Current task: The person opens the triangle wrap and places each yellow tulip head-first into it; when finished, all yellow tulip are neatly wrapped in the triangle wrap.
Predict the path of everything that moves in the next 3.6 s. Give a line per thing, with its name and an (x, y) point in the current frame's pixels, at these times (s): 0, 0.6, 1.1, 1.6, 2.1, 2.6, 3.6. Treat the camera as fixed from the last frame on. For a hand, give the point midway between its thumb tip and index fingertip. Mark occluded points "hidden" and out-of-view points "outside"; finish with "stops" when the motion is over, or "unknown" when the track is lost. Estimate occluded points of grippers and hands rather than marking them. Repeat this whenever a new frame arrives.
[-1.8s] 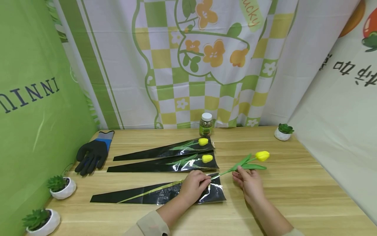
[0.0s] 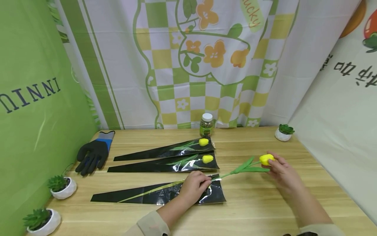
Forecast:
yellow artificial tulip: (247, 168) (243, 174) (234, 178) (223, 182) (216, 183) (216, 182) (213, 185)
right hand: (269, 156) (266, 166) (255, 172) (243, 178) (233, 181) (232, 181) (221, 183)

